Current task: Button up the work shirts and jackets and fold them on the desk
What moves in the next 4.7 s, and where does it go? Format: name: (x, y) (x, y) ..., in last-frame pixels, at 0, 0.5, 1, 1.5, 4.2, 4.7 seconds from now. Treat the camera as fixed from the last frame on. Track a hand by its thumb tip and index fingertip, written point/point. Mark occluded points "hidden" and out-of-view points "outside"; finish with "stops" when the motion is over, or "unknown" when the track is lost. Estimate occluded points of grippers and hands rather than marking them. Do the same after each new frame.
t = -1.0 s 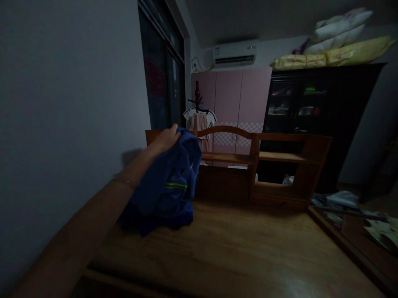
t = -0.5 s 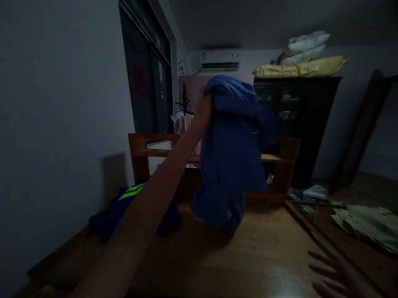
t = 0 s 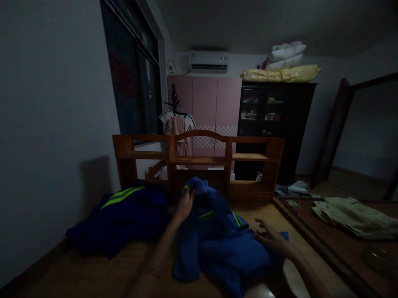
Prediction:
blue short-sleeved work shirt with thin neon stripes: (201, 222) (226, 239) (225, 230) (226, 240) (209, 260) (204, 264)
right hand: (257, 234)/(255, 224) (252, 233)/(252, 232) (251, 233)/(249, 231) (251, 232)/(250, 234) unknown

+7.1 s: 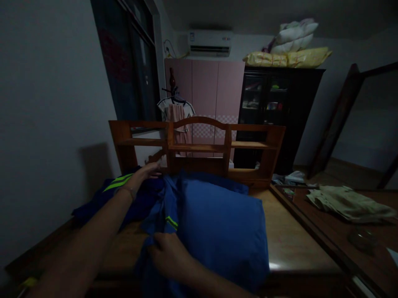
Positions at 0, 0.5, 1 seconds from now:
blue short-sleeved work shirt with thin neon stripes: (211, 228) (200, 240) (194, 237)
right hand: (153, 250)/(150, 254) (192, 206)/(191, 210) (231, 191)/(234, 187)

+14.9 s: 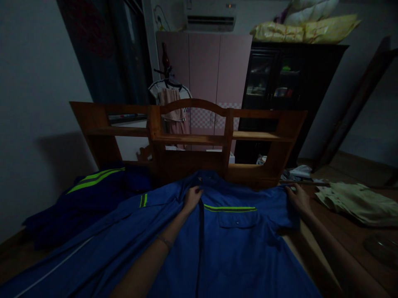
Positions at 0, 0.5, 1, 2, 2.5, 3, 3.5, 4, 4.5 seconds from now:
blue short-sleeved work shirt with thin neon stripes: (205, 242) (200, 241) (200, 248) (188, 260) (195, 265) (208, 246) (206, 250) (204, 254) (203, 253)
left hand: (203, 189)/(204, 192) (199, 186)/(200, 186) (194, 184)/(193, 180) (60, 248)/(58, 247) outside/(121, 294) unknown
right hand: (289, 186)/(289, 185) (244, 232)/(237, 214) (263, 222)/(256, 207) (160, 196)/(160, 199) (183, 165)/(183, 167) (200, 186)/(199, 185) (199, 186)/(199, 187) (191, 194)/(192, 195) (197, 188)/(197, 191)

